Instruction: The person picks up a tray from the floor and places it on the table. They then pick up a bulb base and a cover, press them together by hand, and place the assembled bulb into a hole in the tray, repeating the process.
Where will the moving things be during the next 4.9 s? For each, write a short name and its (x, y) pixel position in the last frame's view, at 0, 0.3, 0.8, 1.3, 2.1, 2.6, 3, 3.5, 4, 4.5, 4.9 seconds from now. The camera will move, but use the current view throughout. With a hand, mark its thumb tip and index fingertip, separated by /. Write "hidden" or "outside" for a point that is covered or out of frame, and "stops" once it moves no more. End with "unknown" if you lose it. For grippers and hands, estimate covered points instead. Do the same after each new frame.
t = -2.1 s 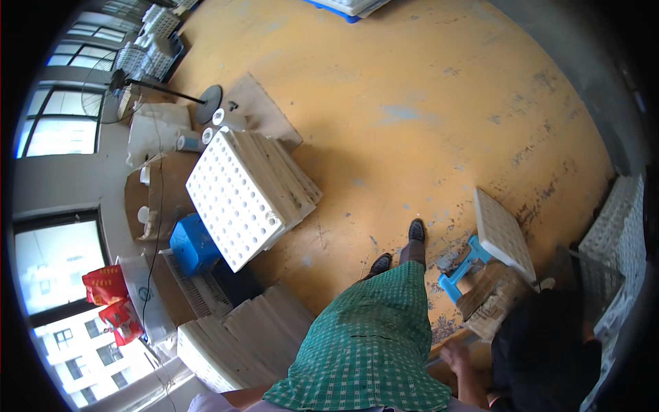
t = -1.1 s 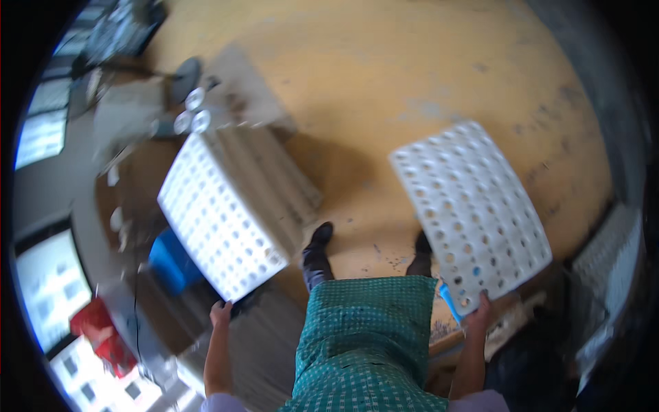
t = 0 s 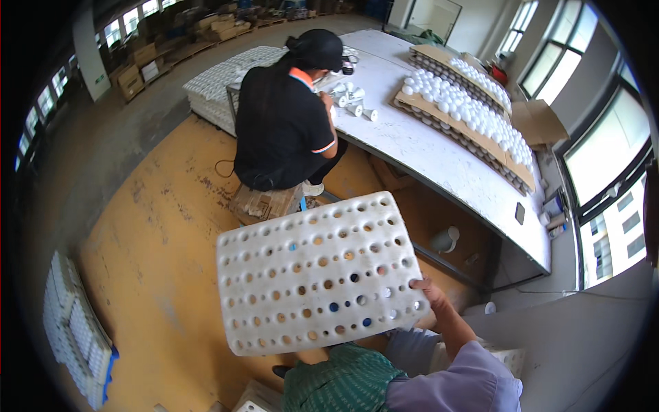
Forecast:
white perforated foam tray: (319, 276) (392, 237) (441, 205) (438, 181) stops
stained white dimpled foam tray: (117, 377) (38, 282) (300, 49) (428, 74) (512, 102) (475, 62) (451, 49) (445, 74) (447, 73) (450, 72) (458, 74)
pile of white bulb covers: (463, 113) (463, 113) (463, 113) (463, 113) (463, 113) (463, 113) (463, 113) (463, 113) (440, 104) (441, 94) (446, 89)
left hand: outside (101, 358)/(99, 363) (232, 89)/(232, 72) (415, 97)/(416, 88) (460, 96)/(455, 87) (420, 67)/(409, 61) (417, 57)/(414, 54) (413, 71)/(407, 68) (414, 74)/(409, 74) (410, 70)/(405, 68) (408, 69)/(403, 68)
right hand: (410, 286)/(402, 275) (460, 276)/(453, 268) (469, 257)/(465, 250) (481, 220)/(490, 224) (538, 169)/(544, 169) (520, 107)/(526, 105) (503, 88)/(505, 87) (485, 99)/(486, 96) (494, 107)/(495, 107) (496, 101)/(496, 103) (489, 94)/(490, 95)

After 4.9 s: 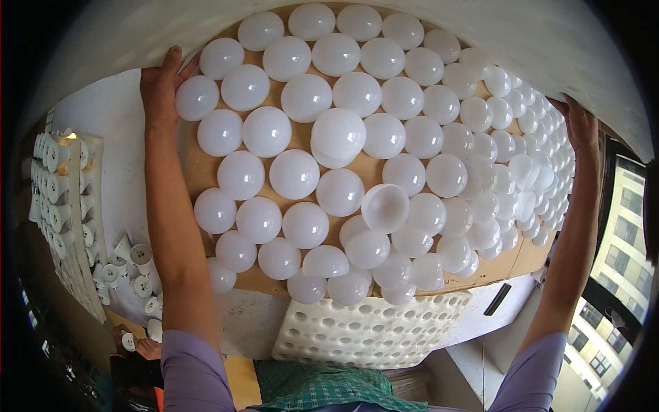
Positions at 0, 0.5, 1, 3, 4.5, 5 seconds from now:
white perforated foam tray: (366, 328) (366, 328) (366, 328) (366, 328) (382, 300) (367, 321)
stained white dimpled foam tray: (484, 19) outside (584, 47) (548, 166) hidden hidden
pile of white bulb covers: (391, 149) (432, 159) (495, 159) (417, 145) stops
left hand: (177, 46)/(173, 33) (160, 29)/(158, 20) outside (591, 216)/(537, 163) (295, 326)/(285, 316) (288, 337)/(279, 329)
right hand: (565, 86)/(561, 76) (597, 82)/(592, 71) (634, 160)/(635, 155) (595, 231)/(601, 223) (455, 297)/(460, 285) (399, 293)/(414, 281)

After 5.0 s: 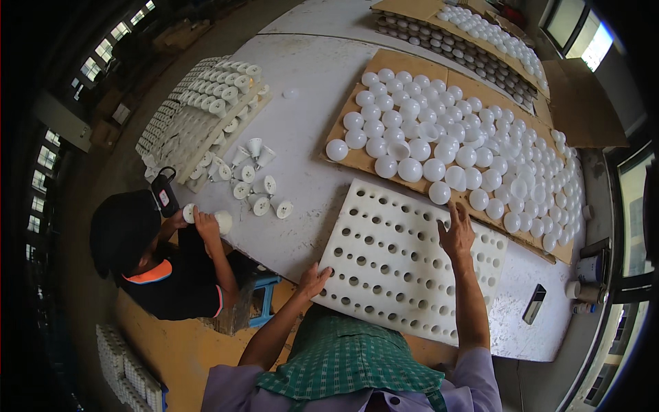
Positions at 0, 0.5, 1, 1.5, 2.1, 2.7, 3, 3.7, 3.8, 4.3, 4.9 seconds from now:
white bulb base: (282, 209) (285, 210) (287, 227) (329, 291) (329, 297) (332, 297) (335, 311) (358, 287) (368, 284) (502, 236) (501, 239)
white dome bulb cover: (440, 193) (444, 197) (399, 261) (363, 290) (351, 297) (346, 299) (351, 316) (380, 279) (390, 277) (512, 236) (512, 235)
left hand: (330, 269)/(322, 269) (277, 212)/(283, 200) (295, 239)/(289, 221) (333, 317)/(339, 285) (331, 322)/(334, 291) (338, 319)/(334, 296) (345, 335)/(340, 307) (362, 262)/(373, 284) (359, 270)/(365, 281) (322, 290)/(317, 274) (324, 282)/(319, 263)
right hand: (441, 224)/(452, 202) (440, 207)/(453, 184) (394, 279)/(408, 245) (357, 316)/(361, 268) (350, 321)/(347, 275) (342, 318)/(339, 277) (340, 327)/(341, 297) (361, 296)/(379, 259) (371, 292)/(391, 260) (499, 239)/(520, 225) (508, 219)/(519, 217)

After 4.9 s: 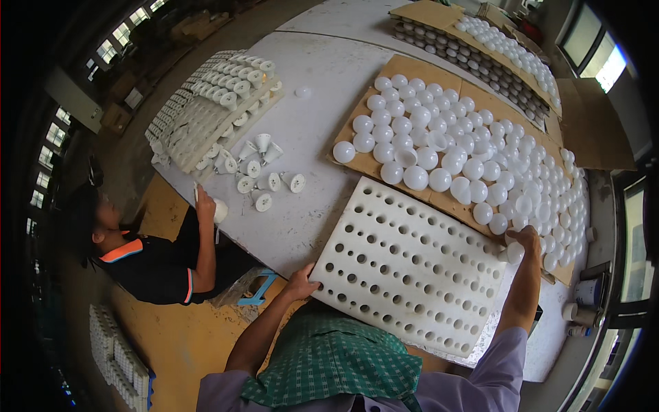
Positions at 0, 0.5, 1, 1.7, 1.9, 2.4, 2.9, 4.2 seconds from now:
white bulb base: (295, 182) (291, 185) (297, 195) (331, 294) (330, 296) (333, 299) (339, 299) (489, 277)
white dome bulb cover: hidden (531, 247) (432, 292) (366, 296) (360, 300) (354, 303) (355, 305) (500, 284)
left hand: (319, 284)/(315, 265) (287, 195)/(291, 177) (298, 212)/(295, 198) (333, 318)/(343, 292) (333, 321)/(343, 292) (339, 319)/(340, 294) (347, 318)/(343, 290) (347, 286)/(344, 275)
right hand: (509, 233)/(521, 233) (537, 253)/(539, 236) (427, 305)/(441, 276) (354, 320)/(360, 276) (351, 325)/(354, 280) (344, 321)/(347, 280) (345, 314)/(347, 283) (487, 286)/(510, 275)

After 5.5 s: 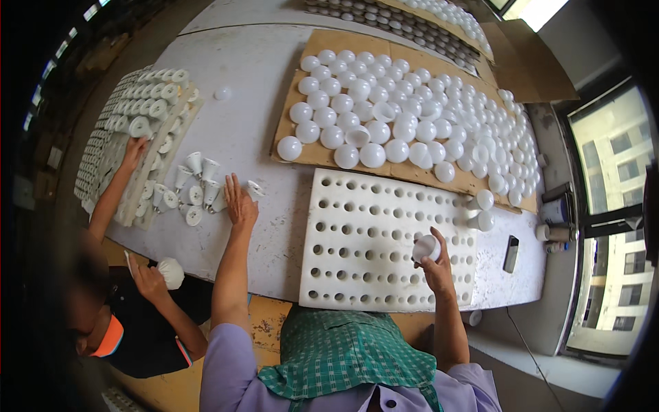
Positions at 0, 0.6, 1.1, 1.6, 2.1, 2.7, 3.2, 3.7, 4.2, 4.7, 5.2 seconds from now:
white bulb base: (218, 200) (341, 287) (346, 296) (348, 303) (367, 299) (466, 204) stops
white dome bulb cover: (426, 248) (381, 274) (370, 290) (367, 303) (386, 300) (475, 201) stops
white bulb base: (140, 128) (140, 128) (140, 128) (140, 128) (140, 128) (140, 128) (140, 128) (260, 232) (325, 258) (341, 297) (342, 309)
white dome bulb cover: (444, 172) (444, 172) (444, 172) (444, 172) (444, 172) (444, 172) (446, 171) (428, 240) (397, 261) (373, 285) (361, 300)
left hand: (255, 201)/(243, 188) (351, 306)/(350, 280) (354, 315)/(349, 290) (359, 318)/(349, 299) (377, 313)/(363, 299) (348, 278)/(344, 268) (301, 261)/(296, 248) (251, 240)/(247, 220) (329, 278)/(337, 259) (346, 314)/(347, 289) (349, 318)/(344, 300)
right hand: (422, 258)/(431, 231) (374, 299)/(372, 254) (366, 313)/(357, 271) (355, 317)/(350, 283) (371, 311)/(373, 288) (463, 208)/(475, 189) (443, 179)/(450, 159) (428, 245)/(431, 221) (384, 282)/(394, 241) (366, 311)/(360, 264) (359, 319)/(347, 279)

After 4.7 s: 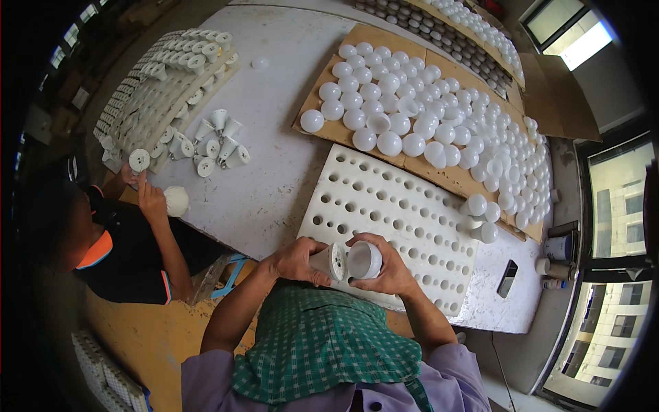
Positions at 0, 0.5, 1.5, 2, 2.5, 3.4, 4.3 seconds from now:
white bulb base: (328, 262) (327, 276) (340, 281) (344, 284) (369, 252) hidden (448, 199)
white dome bulb cover: (364, 260) (349, 275) (355, 287) (360, 288) (382, 255) hidden (460, 195)
white bulb base: (139, 161) (139, 161) (139, 161) (139, 161) (139, 161) (139, 161) (266, 173)
left hand: (330, 285)/(337, 262) (333, 291)/(332, 275) (349, 285)/(342, 276) (355, 284)/(348, 280) (354, 248)/(348, 245) (300, 246)/(296, 235) (261, 194)/(254, 178)
right hand: (352, 288)/(355, 237) (342, 297)/(339, 251) (347, 296)/(340, 267) (345, 295)/(344, 268) (366, 271)/(376, 244) (441, 165)/(448, 162) (382, 250)/(386, 230)

